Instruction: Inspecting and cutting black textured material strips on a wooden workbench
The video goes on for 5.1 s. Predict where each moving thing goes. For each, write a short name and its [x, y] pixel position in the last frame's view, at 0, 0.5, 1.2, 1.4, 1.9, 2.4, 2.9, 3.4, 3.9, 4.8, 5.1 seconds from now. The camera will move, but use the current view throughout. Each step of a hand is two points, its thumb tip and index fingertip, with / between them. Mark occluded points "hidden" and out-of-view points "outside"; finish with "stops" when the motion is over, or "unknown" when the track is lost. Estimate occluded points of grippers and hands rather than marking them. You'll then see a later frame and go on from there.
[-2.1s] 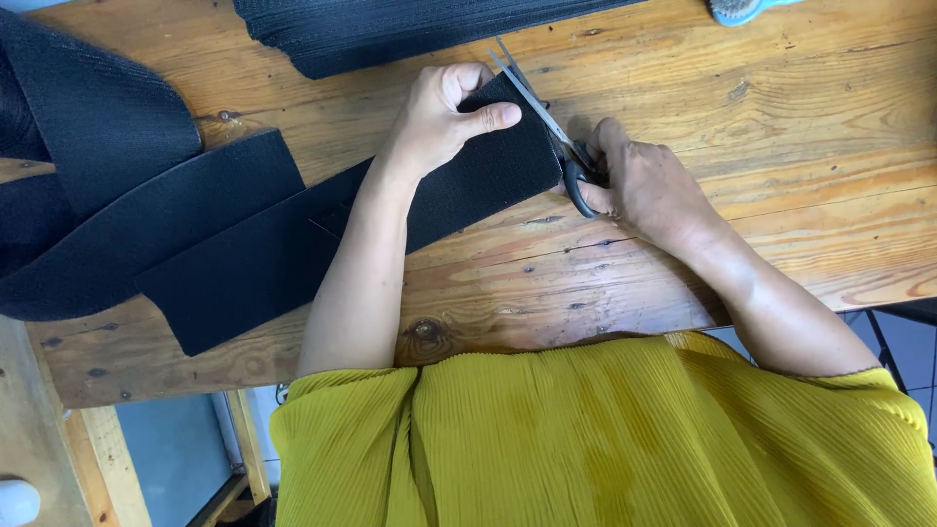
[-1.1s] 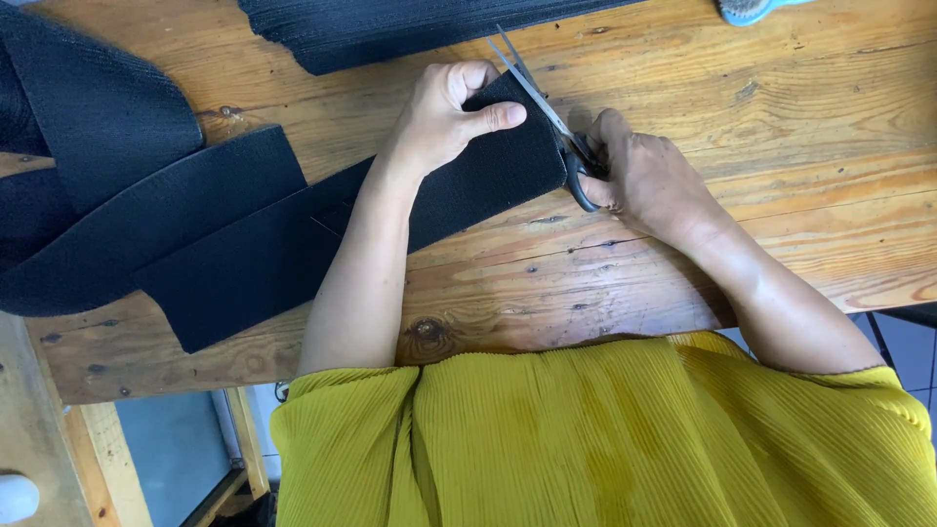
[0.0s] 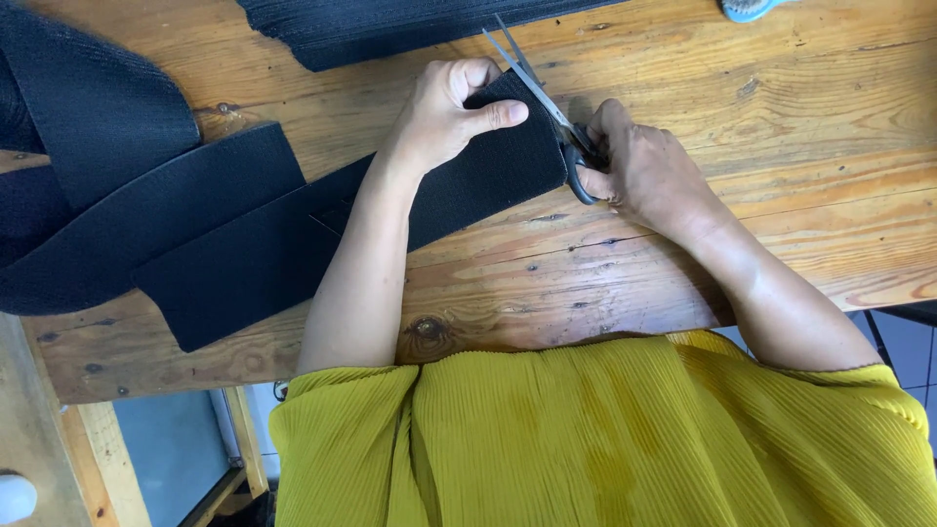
black-handled scissors: [564, 123] [595, 113] [620, 100] [618, 105] [609, 104] [589, 121] [592, 118] [601, 118] [577, 136] stops
left hand: [530, 111]/[518, 106] [531, 111]/[516, 106] [532, 112]/[538, 83] [534, 111]/[538, 82] [537, 108]/[540, 82] [536, 108]/[532, 99] [535, 106]/[525, 104] [537, 106]/[524, 104] [543, 117]/[545, 98] [524, 123]/[538, 117] [546, 140]/[549, 125]
right hand: [564, 176]/[603, 140] [584, 168]/[612, 143] [598, 146]/[625, 122] [597, 151]/[627, 126] [555, 169]/[599, 113] [561, 165]/[599, 118] [562, 163]/[601, 120] [568, 173]/[607, 122] [566, 175]/[598, 127] [563, 179]/[594, 132] [562, 181]/[592, 136]

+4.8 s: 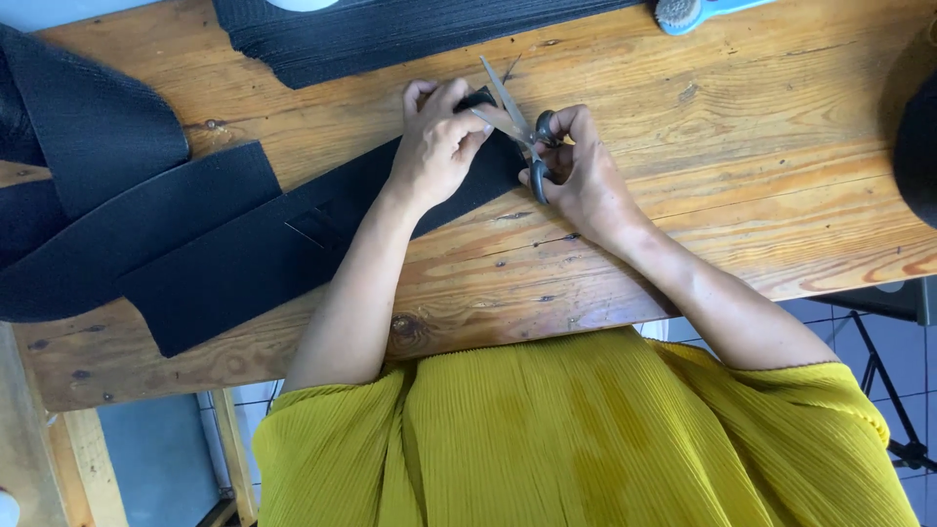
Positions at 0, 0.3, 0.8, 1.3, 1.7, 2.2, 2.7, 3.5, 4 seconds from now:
black-handled scissors: [530, 142] [530, 146] [553, 128] [591, 193] [573, 227] [566, 229] [554, 221] [545, 220] [544, 221]
left hand: [487, 132]/[498, 125] [505, 145]/[508, 132] [519, 166]/[512, 138] [520, 164]/[512, 139] [518, 162]/[511, 138] [492, 121]/[524, 111] [492, 122]/[481, 76] [493, 124]/[473, 75] [492, 123]/[471, 75]
right hand: [524, 181]/[547, 136] [523, 182]/[546, 139] [530, 179]/[556, 134] [585, 221]/[587, 224] [579, 251]/[584, 273] [566, 249]/[571, 262] [550, 244]/[563, 260] [539, 240]/[557, 260] [538, 240]/[561, 257]

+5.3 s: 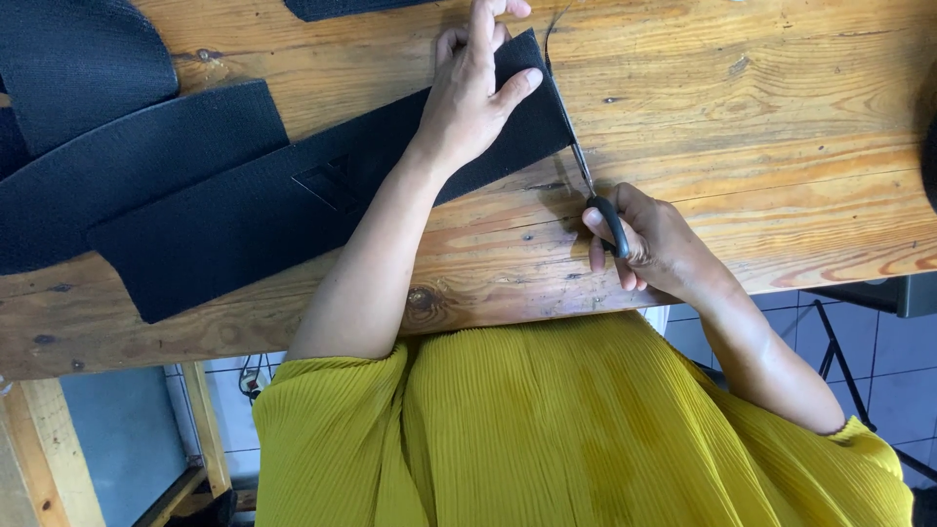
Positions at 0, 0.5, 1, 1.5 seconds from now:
left hand: [532, 75]/[521, 17] [538, 76]/[531, 33] [537, 78]/[514, 44] [537, 75]/[524, 35]

